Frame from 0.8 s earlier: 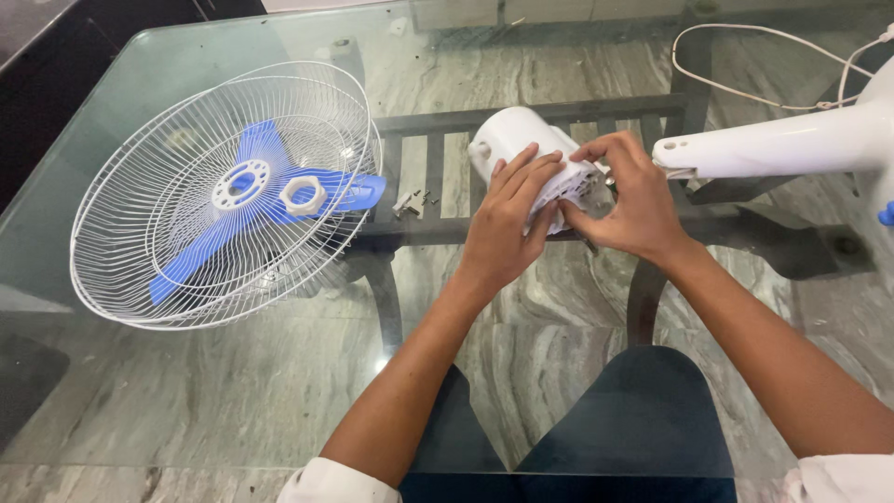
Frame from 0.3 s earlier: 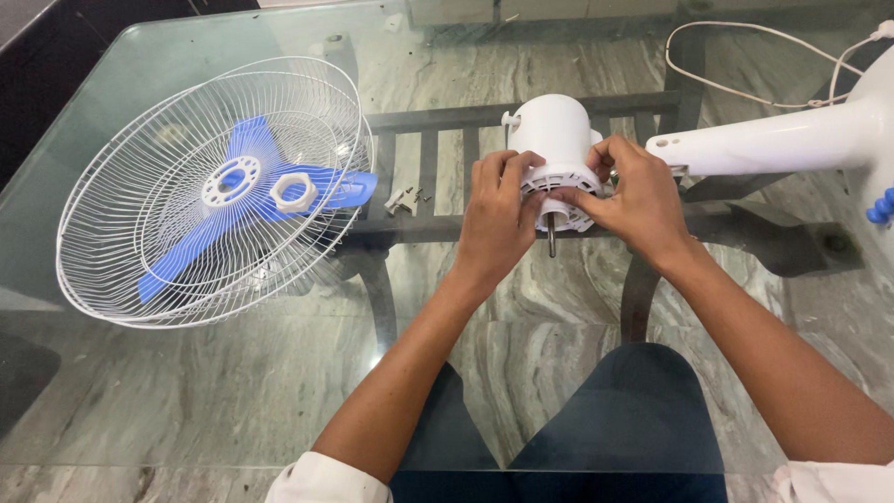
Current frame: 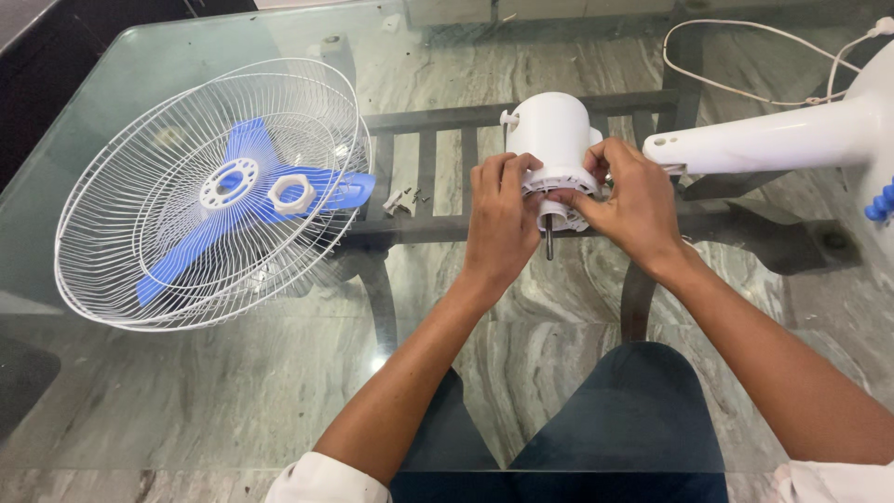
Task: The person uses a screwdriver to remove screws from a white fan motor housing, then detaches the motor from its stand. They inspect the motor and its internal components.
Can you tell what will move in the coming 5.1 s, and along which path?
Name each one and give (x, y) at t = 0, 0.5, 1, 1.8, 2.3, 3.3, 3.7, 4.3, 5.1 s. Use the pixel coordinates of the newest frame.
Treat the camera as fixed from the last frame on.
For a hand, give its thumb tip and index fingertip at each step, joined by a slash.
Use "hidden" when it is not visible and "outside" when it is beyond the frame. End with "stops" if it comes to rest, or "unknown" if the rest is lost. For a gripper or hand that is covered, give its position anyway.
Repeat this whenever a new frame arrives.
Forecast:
green-handled screwdriver: hidden hidden hidden hidden (639, 193) (665, 186) (677, 183) (701, 201) (674, 222)
left hand: (533, 200)/(535, 164) (541, 199)/(538, 164) (537, 204)/(511, 187) (535, 202)/(509, 189) (544, 204)/(515, 192) (539, 215)/(508, 168) (538, 217)/(519, 143) stops
right hand: (558, 197)/(591, 170) (557, 197)/(594, 165) (571, 219)/(614, 174) (567, 222)/(611, 177) (582, 216)/(621, 166) (578, 221)/(614, 171) (636, 173)/(637, 160) (661, 181)/(663, 168) (635, 192)/(641, 163)

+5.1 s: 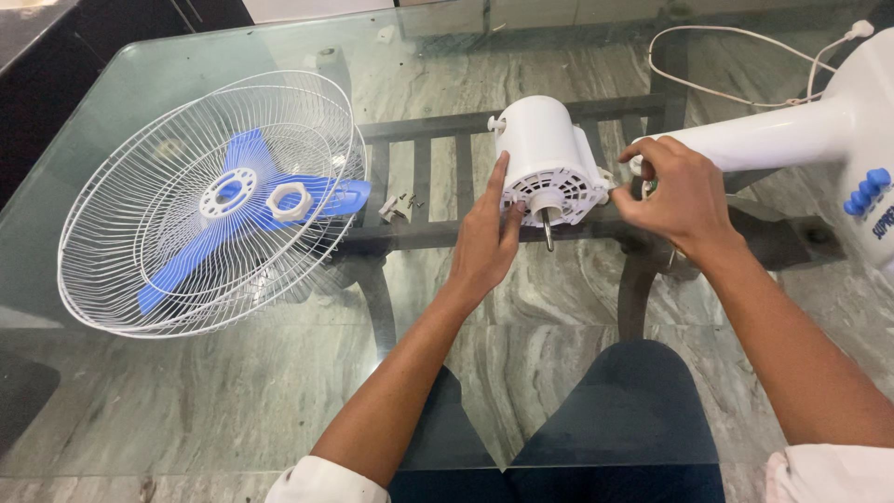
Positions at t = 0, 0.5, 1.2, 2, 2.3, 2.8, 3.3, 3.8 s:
white fan motor housing: (543, 159) (536, 152) (525, 157) (541, 175) (547, 176) (549, 176) (554, 177) (539, 171)
green-handled screwdriver: (658, 221) (645, 249) (645, 249) (645, 249) (645, 249) (645, 249) (645, 249) hidden
left hand: (520, 204)/(501, 149) (494, 192)/(478, 151) (497, 189)/(476, 175) (492, 197)/(480, 191) (509, 202)/(484, 179) (544, 237)/(460, 147) (545, 256)/(481, 154) (549, 228)/(460, 148)
right hand: (621, 193)/(626, 165) (578, 216)/(589, 171) (560, 218)/(566, 183) (558, 221)/(569, 206) (567, 216)/(579, 201) (591, 187)/(605, 199) (583, 193)/(595, 197) (645, 154)/(629, 178)

